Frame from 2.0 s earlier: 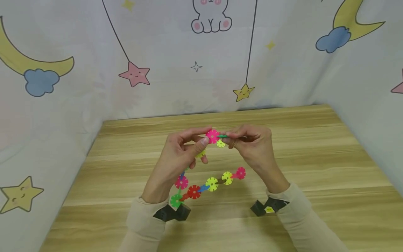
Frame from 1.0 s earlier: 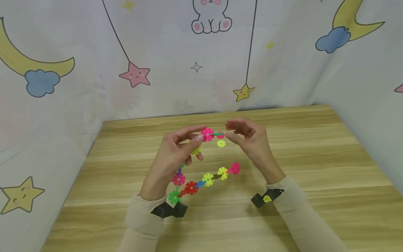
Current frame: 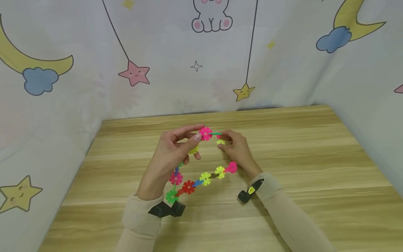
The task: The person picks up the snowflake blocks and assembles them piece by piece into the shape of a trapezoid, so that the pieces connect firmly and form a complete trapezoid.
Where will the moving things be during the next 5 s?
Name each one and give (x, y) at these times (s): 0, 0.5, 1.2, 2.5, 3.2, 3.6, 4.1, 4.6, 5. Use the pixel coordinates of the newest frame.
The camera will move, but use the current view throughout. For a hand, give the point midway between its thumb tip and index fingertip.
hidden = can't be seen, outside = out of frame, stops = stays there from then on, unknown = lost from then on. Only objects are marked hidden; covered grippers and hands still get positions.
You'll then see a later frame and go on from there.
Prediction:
yellow snowflake block: (221, 142) (223, 143) (221, 139) (223, 130) (221, 131) (221, 132) stops
right hand: (215, 140) (218, 141) (217, 138) (221, 127) (219, 129) (219, 129) (218, 130) (221, 124) (226, 126)

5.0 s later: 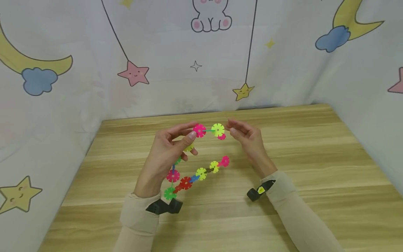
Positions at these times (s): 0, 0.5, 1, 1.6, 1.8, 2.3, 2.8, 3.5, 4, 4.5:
pink snowflake block: (222, 137) (222, 137) (222, 137) (222, 142) (223, 143) (225, 137) (222, 130) (223, 127) stops
right hand: (226, 125) (224, 130) (217, 132) (216, 138) (217, 138) (220, 135) (218, 130) stops

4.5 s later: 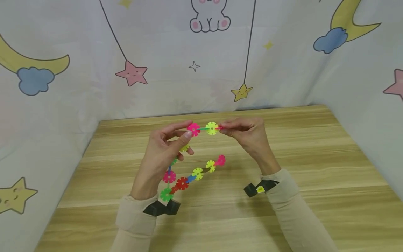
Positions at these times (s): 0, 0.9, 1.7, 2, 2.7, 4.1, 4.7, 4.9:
yellow snowflake block: (212, 128) (202, 135) (188, 127) (178, 120) (176, 119) (193, 135) (196, 138) (197, 137)
pink snowflake block: (222, 127) (210, 132) (198, 122) (187, 114) (184, 111) (203, 133) (206, 136) (206, 135)
left hand: (189, 128) (195, 132) (183, 125) (173, 119) (171, 117) (190, 134) (194, 136) (195, 136)
right hand: (218, 130) (208, 133) (212, 123) (213, 123) (212, 131) (212, 127) stops

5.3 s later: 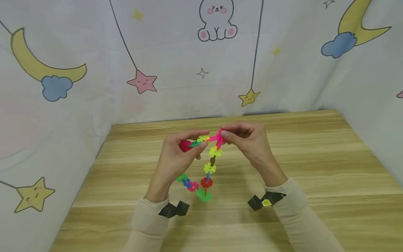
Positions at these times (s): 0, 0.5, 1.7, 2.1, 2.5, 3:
multicolored snowflake block chain: (200, 166) (197, 165) (202, 144) (200, 145) (202, 147) (217, 173)
yellow snowflake block: (203, 141) (202, 140) (225, 129) (223, 130) (224, 133) (238, 167)
pink snowflake block: (213, 139) (211, 138) (232, 134) (230, 134) (231, 138) (244, 173)
left hand: (204, 138) (203, 138) (181, 136) (179, 136) (180, 138) (197, 156)
right hand: (218, 132) (216, 133) (237, 132) (235, 134) (235, 139) (244, 173)

